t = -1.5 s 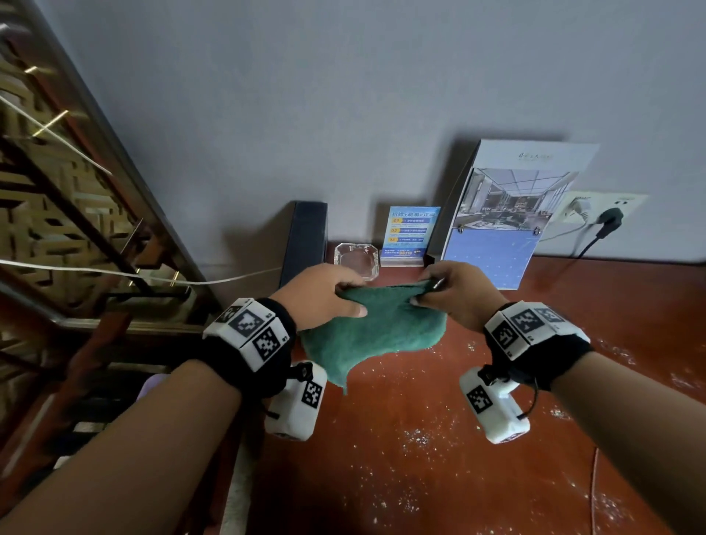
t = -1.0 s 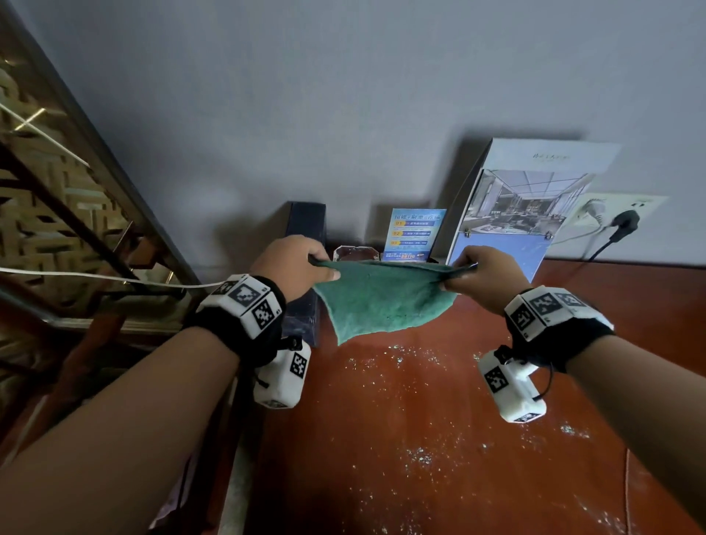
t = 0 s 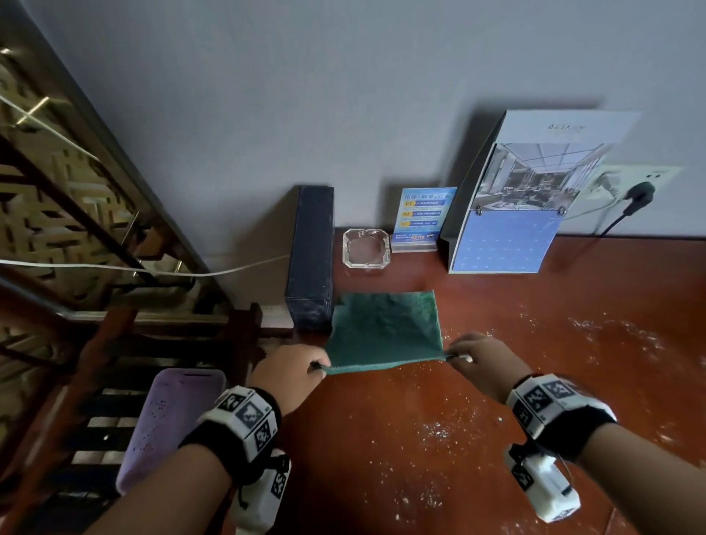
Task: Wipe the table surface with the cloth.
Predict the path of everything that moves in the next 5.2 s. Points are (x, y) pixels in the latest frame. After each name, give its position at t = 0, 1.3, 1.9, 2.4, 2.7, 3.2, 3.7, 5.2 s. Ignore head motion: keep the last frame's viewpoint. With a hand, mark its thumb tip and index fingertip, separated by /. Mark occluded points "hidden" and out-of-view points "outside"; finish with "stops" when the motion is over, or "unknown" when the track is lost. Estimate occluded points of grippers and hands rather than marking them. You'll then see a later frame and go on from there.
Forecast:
green cloth: (385, 331) (378, 356) (376, 364) (376, 383) (378, 396) (375, 442) (376, 494) (435, 528)
left hand: (326, 364)/(332, 359) (327, 469)/(315, 429) (324, 457)/(317, 420) (322, 458)/(314, 429) (323, 466)/(317, 435) (309, 440)/(309, 401) (316, 440)/(323, 412) (355, 431)/(343, 391)
right hand: (445, 354)/(437, 352) (338, 333)/(354, 303) (333, 341)/(354, 308) (330, 366)/(350, 331) (327, 384)/(347, 346) (325, 443)/(341, 389) (321, 498)/(334, 435) outside/(379, 516)

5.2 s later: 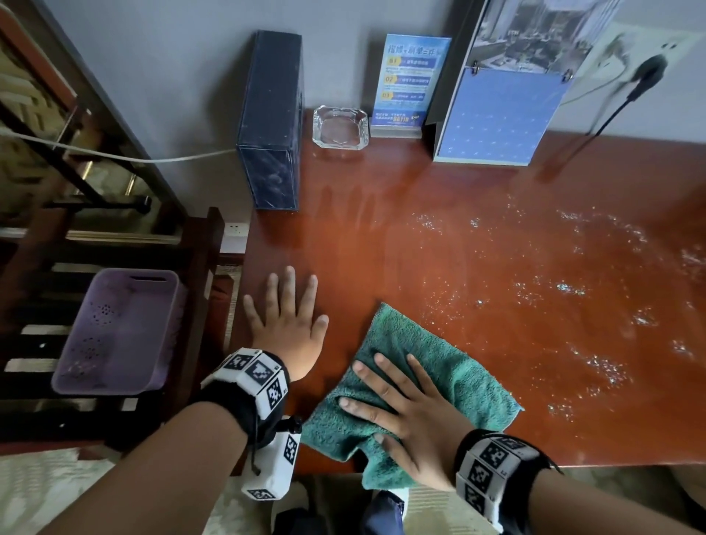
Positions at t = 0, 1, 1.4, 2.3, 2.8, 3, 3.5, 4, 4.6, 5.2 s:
green cloth: (406, 399) (420, 355) (416, 313) (389, 249) (394, 235) (394, 232) (402, 220) (419, 219) (446, 241) (454, 287)
left hand: (323, 312)/(311, 273) (322, 310)/(308, 271) (325, 310)/(314, 300) (321, 308)/(308, 289) (341, 296)/(327, 273) (342, 294)/(328, 267) (343, 293)/(333, 270) (340, 296)/(330, 273) (342, 294)/(331, 264) (349, 297)/(339, 260)
right hand: (374, 432)/(346, 391) (382, 351)/(364, 323) (372, 303)/(354, 276) (352, 226)/(350, 199) (362, 209)/(363, 181) (358, 230)/(349, 199) (370, 207)/(365, 182) (389, 204)/(394, 177) (409, 226)/(428, 198) (417, 265)/(449, 235)

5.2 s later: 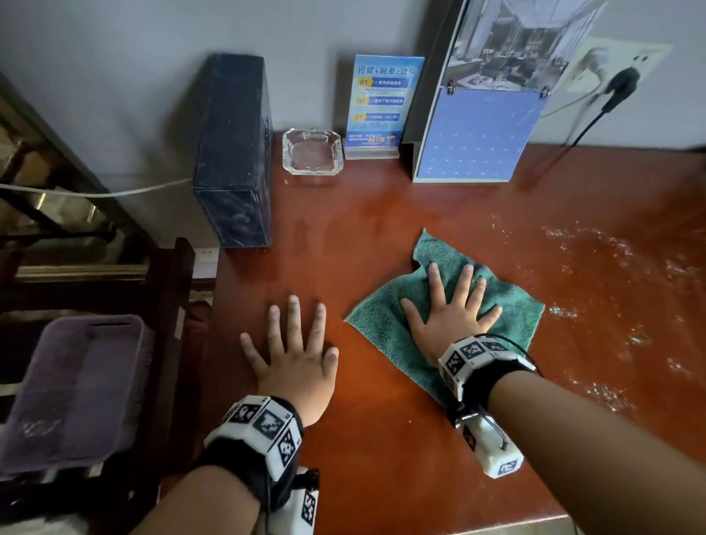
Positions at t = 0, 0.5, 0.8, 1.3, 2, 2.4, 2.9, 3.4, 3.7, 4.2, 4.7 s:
green cloth: (445, 320) (453, 381) (455, 412) (462, 458) (401, 461) (360, 464) (366, 471) (430, 457) (466, 448) (514, 446) (547, 428)
left hand: (332, 342)/(319, 300) (332, 341)/(319, 302) (331, 341)/(318, 302) (329, 338)/(319, 299) (267, 360)/(258, 313) (252, 356)/(240, 309) (283, 342)/(273, 298) (353, 341)/(346, 299) (374, 338)/(370, 297) (413, 331)/(412, 290) (431, 335)/(416, 296)
right hand: (404, 298)/(435, 263) (409, 356)/(443, 313) (412, 391)/(442, 337) (410, 462)/(433, 385) (357, 444)/(348, 387) (309, 439)/(296, 393) (281, 510)/(278, 444) (371, 457)/(360, 407) (413, 438)/(405, 391) (478, 430)/(455, 392) (511, 418)/(483, 383)

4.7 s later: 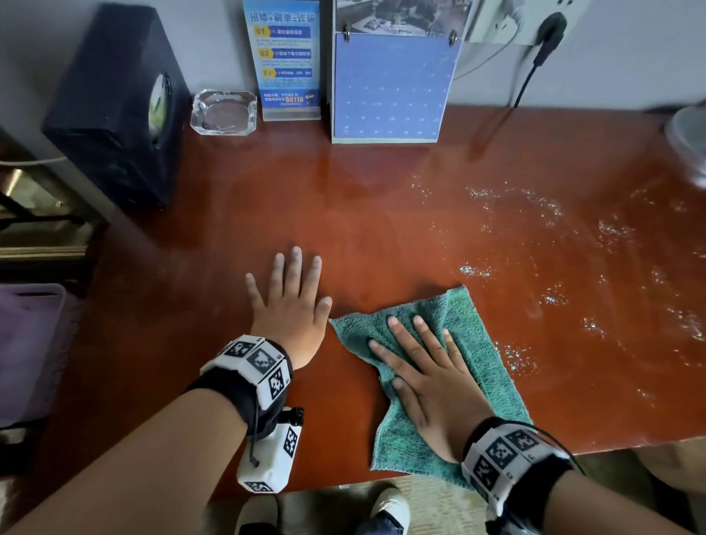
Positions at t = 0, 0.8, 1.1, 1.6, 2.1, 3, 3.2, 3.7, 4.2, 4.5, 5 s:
green cloth: (434, 384) (448, 336) (442, 313) (422, 267) (403, 234) (407, 198) (413, 195) (433, 198) (454, 207) (465, 224) (476, 242)
left hand: (326, 293)/(316, 254) (327, 295)/(316, 256) (327, 295)/(316, 256) (326, 287)/(313, 251) (321, 292)/(309, 270) (321, 294)/(308, 262) (320, 293)/(306, 264) unknown
right hand: (396, 374)/(378, 340) (413, 349)/(383, 322) (411, 327)/(380, 304) (391, 279)/(365, 257) (364, 237)/(348, 220) (369, 188)/(360, 161) (373, 186)/(371, 158) (396, 181)/(403, 152) (413, 188)/(432, 161) (412, 205)/(448, 175) (427, 206)/(449, 183)

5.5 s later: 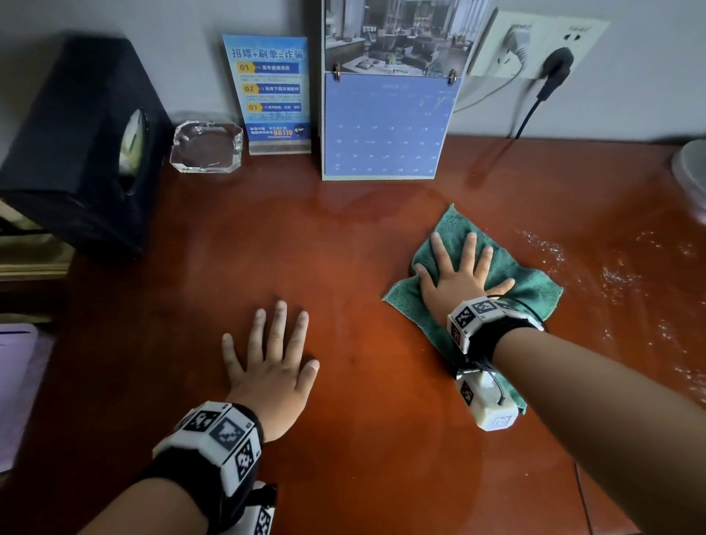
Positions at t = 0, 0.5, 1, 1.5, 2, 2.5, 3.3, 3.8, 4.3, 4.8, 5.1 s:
green cloth: (470, 298) (481, 331) (489, 381) (506, 454) (506, 478) (545, 486) (599, 465) (599, 417) (584, 384) (579, 394) (537, 417)
left hand: (313, 356)/(300, 310) (314, 356)/(303, 311) (314, 354)/(301, 310) (317, 340)/(302, 305) (410, 339)/(400, 305) (446, 337)/(431, 306) (466, 337)/(448, 297) (465, 336)/(447, 298) (465, 338)/(447, 299) (458, 338)/(448, 298) (437, 315)/(429, 280)
right hand: (417, 264)/(434, 233) (419, 296)/(447, 260) (423, 351)/(452, 307) (428, 435)/(452, 373) (425, 495)/(431, 431) (492, 514)/(462, 462) (555, 481)/(516, 443) (558, 429)/(518, 402) (541, 394)/(502, 369) (532, 408)/(487, 377) (486, 431)/(444, 392)

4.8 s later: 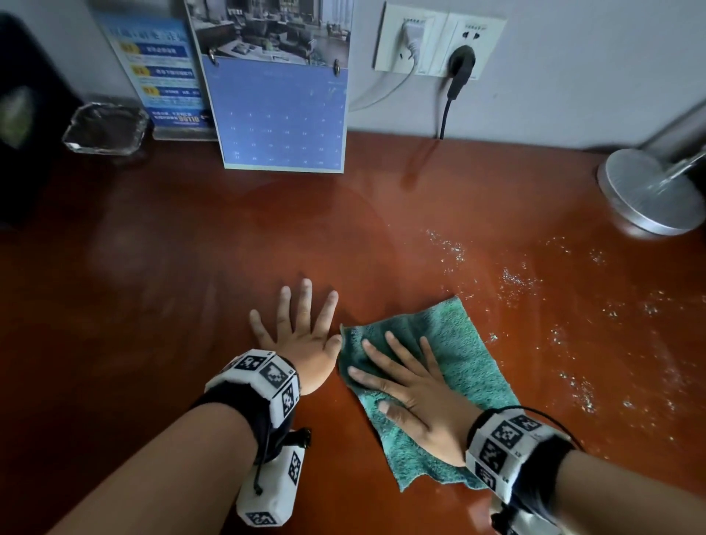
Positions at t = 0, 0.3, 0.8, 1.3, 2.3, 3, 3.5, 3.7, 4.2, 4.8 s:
green cloth: (428, 392) (383, 412) (432, 394) (442, 343) (405, 258) (415, 240) (438, 246) (447, 254) (472, 272) (494, 305)
left hand: (336, 331)/(335, 291) (305, 305)/(308, 271) (337, 289)/(336, 253) (359, 300)/(340, 263) (354, 301)/(335, 284) (351, 300)/(328, 279) (364, 297)/(340, 259) (362, 300)/(342, 261) (360, 306)/(341, 264) (361, 305)/(340, 265)
right hand: (375, 403)/(346, 371) (322, 424)/(299, 384) (389, 404)/(365, 371) (397, 348)/(375, 320) (357, 247)/(348, 215) (365, 216)/(367, 185) (394, 216)/(405, 186) (403, 221)/(419, 192) (429, 237)/(451, 209) (446, 270)/(488, 244)

